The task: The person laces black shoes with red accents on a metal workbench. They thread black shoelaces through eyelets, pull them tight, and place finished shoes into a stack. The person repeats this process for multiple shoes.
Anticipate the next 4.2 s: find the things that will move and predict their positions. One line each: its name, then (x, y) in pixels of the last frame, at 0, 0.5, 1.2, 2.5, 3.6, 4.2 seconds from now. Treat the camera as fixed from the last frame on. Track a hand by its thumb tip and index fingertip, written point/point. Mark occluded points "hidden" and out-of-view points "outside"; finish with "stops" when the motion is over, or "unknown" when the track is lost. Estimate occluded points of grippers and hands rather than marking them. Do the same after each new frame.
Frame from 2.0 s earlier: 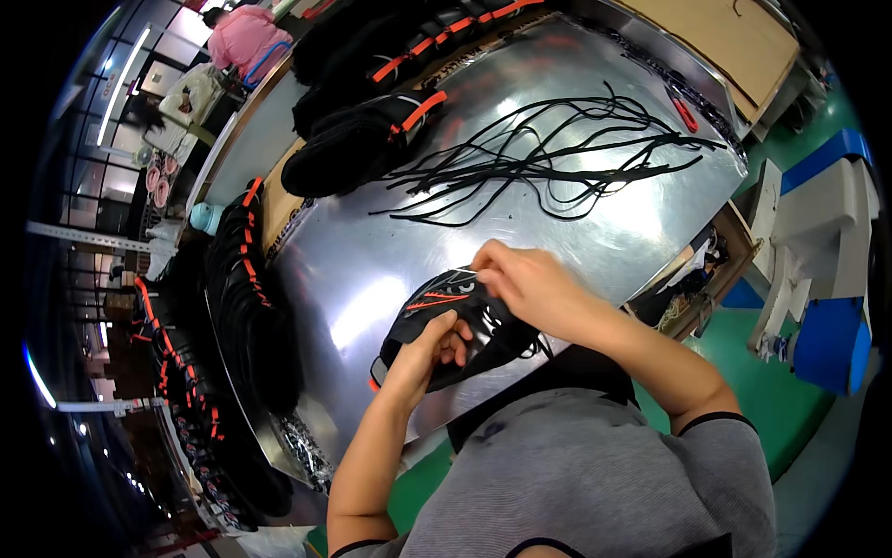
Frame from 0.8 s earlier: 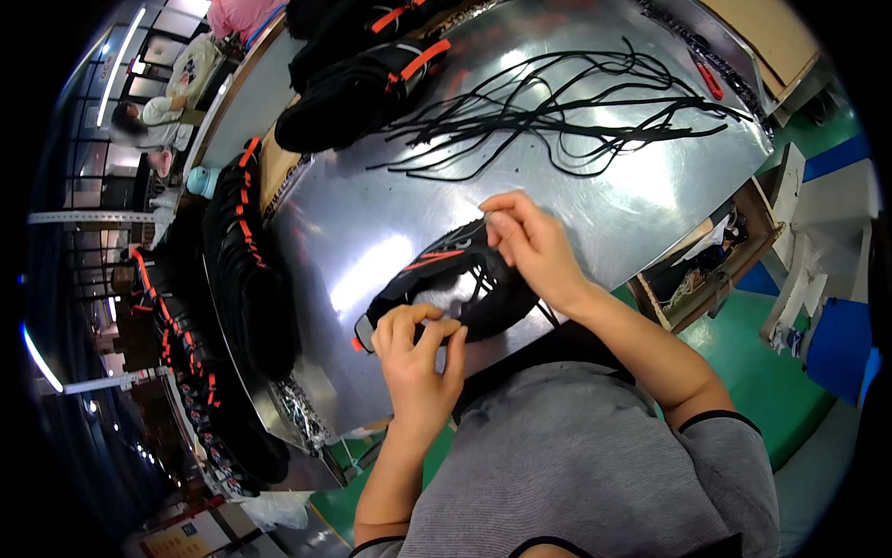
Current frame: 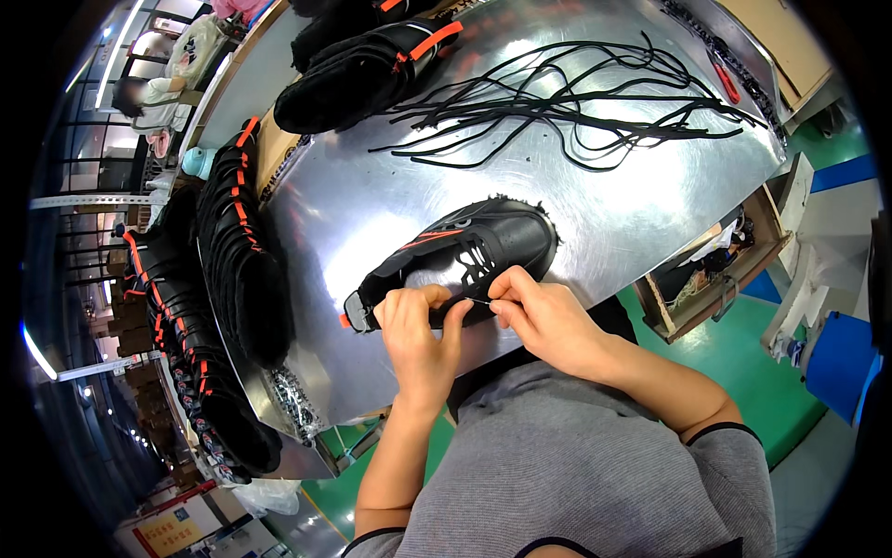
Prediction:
black shoe upper with red accents: (457, 258) (452, 264) (441, 275) (448, 291) (480, 280) (442, 241)
black shoelace: (474, 265) (473, 272) (473, 308) (492, 323) (487, 288) (446, 240)
small lacing hook tool: (488, 301) (484, 303) (463, 284) (471, 280) (502, 207) (518, 372)
left hand: (459, 304)/(443, 301) (461, 322)/(452, 308) (474, 338)/(474, 336) (453, 305)/(429, 273) (431, 326)/(425, 273) (449, 277)/(435, 270)
right hand: (495, 305)/(502, 294) (486, 300)/(498, 287) (459, 290)/(445, 282) (487, 304)/(490, 285) (510, 216)/(512, 203) (529, 379)/(530, 366)

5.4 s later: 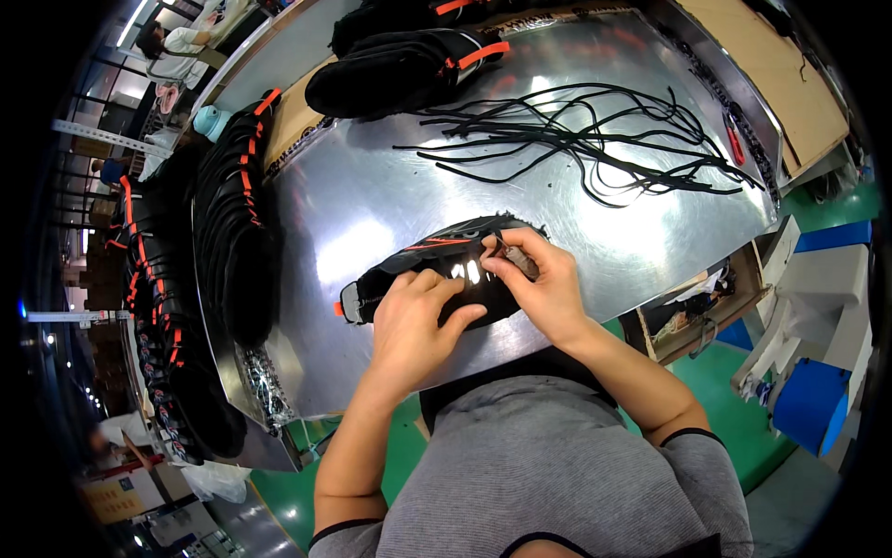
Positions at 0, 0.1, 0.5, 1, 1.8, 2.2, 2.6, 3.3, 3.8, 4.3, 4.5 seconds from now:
black shoe upper with red accents: (446, 265) (445, 264) (456, 260) (457, 267) (436, 280) (469, 287) (463, 291) (449, 293) (453, 291) (456, 280) (456, 290)
black shoelace: (471, 272) (470, 271) (473, 268) (473, 279) (449, 303) (502, 281) (490, 306) (487, 313) (494, 319) (488, 305) (485, 299)
small lacing hook tool: (513, 258) (509, 259) (506, 300) (483, 298) (467, 309) (552, 195) (520, 336) (497, 265) (495, 289) (451, 274) (507, 256)
left hand: (469, 305)/(458, 289) (473, 305)/(455, 289) (475, 300)/(460, 291) (478, 309)/(465, 304) (456, 331)/(459, 319) (469, 334)/(470, 326) (444, 289)/(430, 254) (468, 292)/(438, 271) (476, 300)/(441, 275) (448, 296)/(440, 269) (436, 277)/(424, 253)
right hand: (487, 263)/(490, 244) (483, 262)/(487, 243) (508, 309)/(516, 295) (485, 297)/(497, 286) (481, 312)/(479, 302) (535, 190)/(524, 179) (496, 362)/(492, 356) (471, 279)/(474, 274) (505, 295)/(511, 282) (485, 306)/(471, 275) (519, 273)/(517, 257)

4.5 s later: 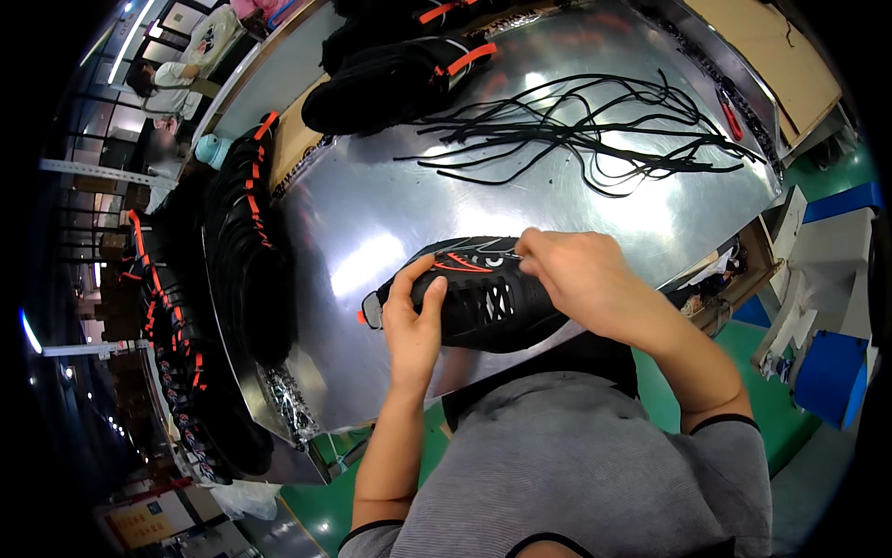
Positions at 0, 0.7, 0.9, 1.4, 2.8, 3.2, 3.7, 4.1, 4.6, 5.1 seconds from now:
black shoe upper with red accents: (467, 293) (474, 284) (481, 269) (485, 264) (478, 256) (467, 254) (492, 279) (492, 286) (481, 303) (302, 370)
black shoelace: (495, 300) (485, 299) (479, 297) (499, 271) (493, 262) (474, 253) (519, 291) (502, 293) (509, 299) (512, 264)
small lacing hook tool: (513, 255) (526, 282) (524, 291) (517, 325) (509, 300) (495, 296) (538, 303) (507, 227) (527, 245) (458, 269)
left hand: (445, 282)/(432, 260) (467, 313)/(451, 250) (475, 309)/(463, 253) (456, 257)/(457, 238) (487, 299)/(469, 285) (479, 315)/(475, 296) (473, 331)/(476, 309) (474, 332)/(479, 325) (417, 381)/(401, 362) (339, 386)/(318, 342)
right hand: (527, 272)/(523, 255) (510, 281)/(507, 267) (491, 294)/(487, 285) (507, 332)/(493, 317) (514, 305)/(523, 296) (498, 298)/(505, 298) (534, 300)/(545, 296) (511, 237)/(517, 230) (508, 247)/(516, 230) (447, 277)/(449, 271)

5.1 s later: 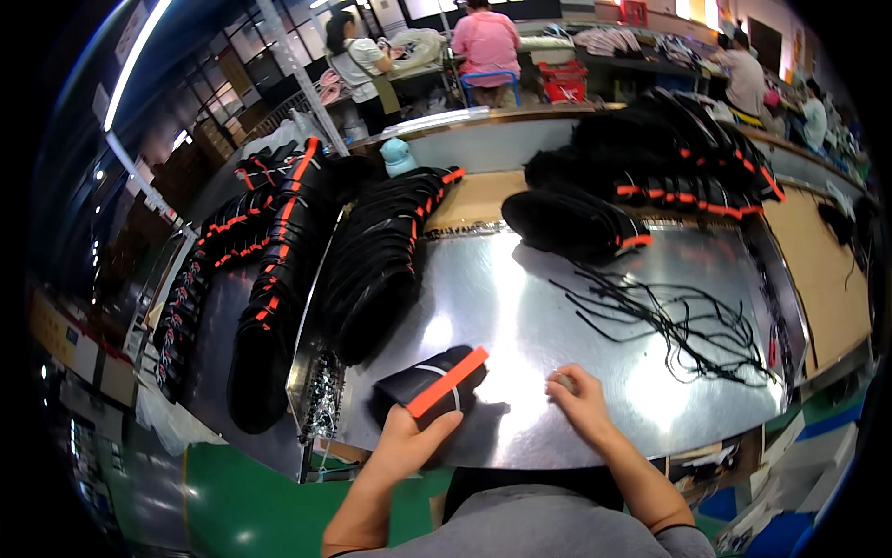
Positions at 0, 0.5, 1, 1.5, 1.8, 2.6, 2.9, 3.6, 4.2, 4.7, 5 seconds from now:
black shoe upper with red accents: (429, 388) (357, 318) (371, 323) stops
black shoe upper with red accents: (569, 226) (569, 226) (556, 226) (518, 375) (549, 376) (563, 375) (560, 378) (552, 408) (561, 372) (575, 299) (574, 360)
black shoelace: (608, 394) (623, 369) (638, 344) (677, 401) (668, 392) (589, 433) (592, 438) (585, 437) (579, 436) (576, 384) (611, 426)
small lacing hook tool: (560, 382) (604, 358) (582, 374) (610, 396) (632, 412) (607, 395) (607, 399) (625, 380) (638, 367) (594, 459) (640, 464)
left hand: (457, 416)/(456, 376) (405, 290)/(401, 281) (498, 220)/(486, 205) (574, 421)/(581, 391) (519, 369)/(521, 355) (570, 374)/(588, 388) (580, 384)/(585, 394) (592, 411)/(594, 396) (566, 414)/(563, 400) (536, 333)/(537, 312) (547, 377)/(553, 359)
right hand: (550, 384)/(552, 381) (597, 360)/(602, 350) (577, 380)/(578, 375) (676, 505)/(651, 480) (628, 413)/(621, 417) (590, 389)/(589, 393) (587, 399)/(590, 405) (598, 397)/(607, 387) (616, 364)/(622, 351) (579, 467)/(587, 466) (613, 468)/(613, 460)

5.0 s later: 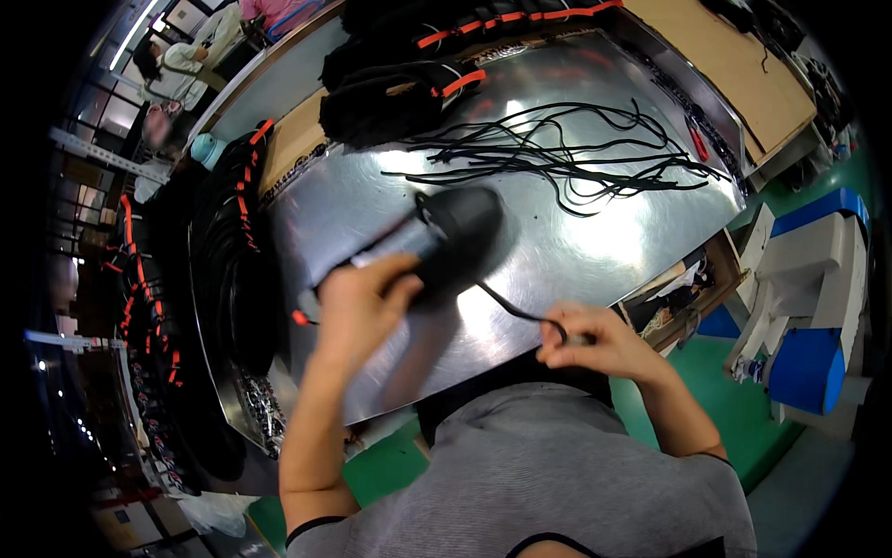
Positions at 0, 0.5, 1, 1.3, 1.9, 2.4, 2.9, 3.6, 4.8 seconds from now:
black shoe upper with red accents: (418, 251) (429, 281) (448, 278) (451, 276) (447, 287) (429, 284) (439, 288) (431, 316) (463, 273)
black shoelace: (513, 307) (472, 237) (477, 254) (477, 255) (481, 321) (477, 335) (479, 315) (453, 335) (524, 302)
small lacing hook tool: (574, 339) (487, 244) (494, 289) (483, 293) (500, 321) (526, 244) (524, 256) (522, 293) (533, 263)
left hand: (406, 282)/(403, 259) (461, 288)/(447, 283) (456, 281)/(446, 280) (458, 281)/(447, 282) (440, 328)/(457, 309) (416, 292)/(421, 294) (442, 284)/(445, 284) (420, 318)/(417, 319) (461, 289)/(457, 263)
right hand: (541, 357)/(537, 345) (456, 250)/(454, 247) (498, 292)/(504, 289) (488, 296)/(495, 291) (506, 328)/(511, 311) (491, 268)/(509, 242) (494, 271)/(513, 261) (489, 307)/(507, 293) (498, 270)/(493, 268)

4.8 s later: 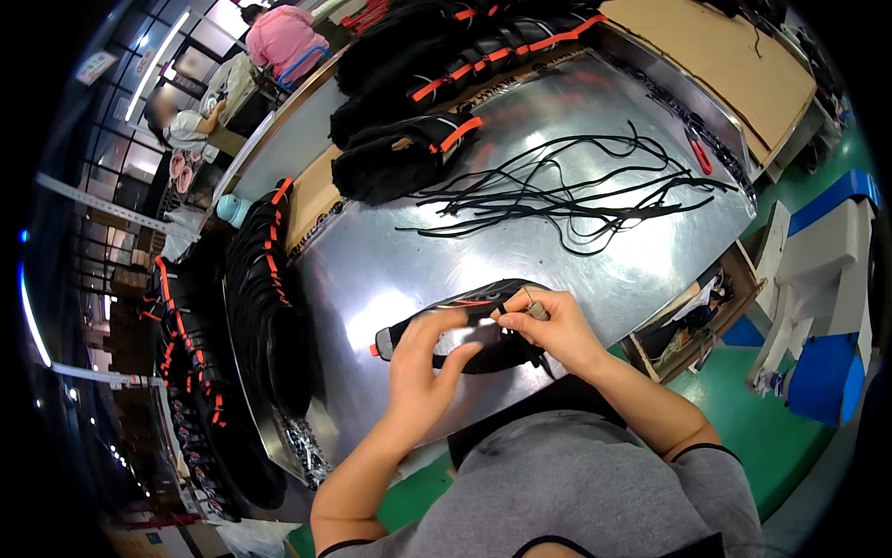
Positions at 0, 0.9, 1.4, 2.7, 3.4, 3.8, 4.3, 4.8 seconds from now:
black shoelace: (527, 349) (526, 381) (522, 384) (521, 364) (500, 348) (479, 337) (480, 344) (480, 333)
small lacing hook tool: (534, 311) (507, 344) (490, 326) hidden hidden hidden (526, 302) (508, 353)
left hand: (466, 343)/(461, 320) (485, 350)/(479, 340) (468, 344)/(481, 355) (472, 342)/(473, 357) (417, 367)/(417, 361) (448, 375)/(442, 370) (468, 374)/(458, 372) (459, 365)/(454, 361)
right hand: (502, 321)/(497, 319) (517, 348)/(522, 337) (518, 352)/(511, 327) (485, 295)/(486, 290) (488, 296)/(494, 290) (485, 289)/(491, 286) (529, 298)/(516, 294) (487, 372)/(474, 349)

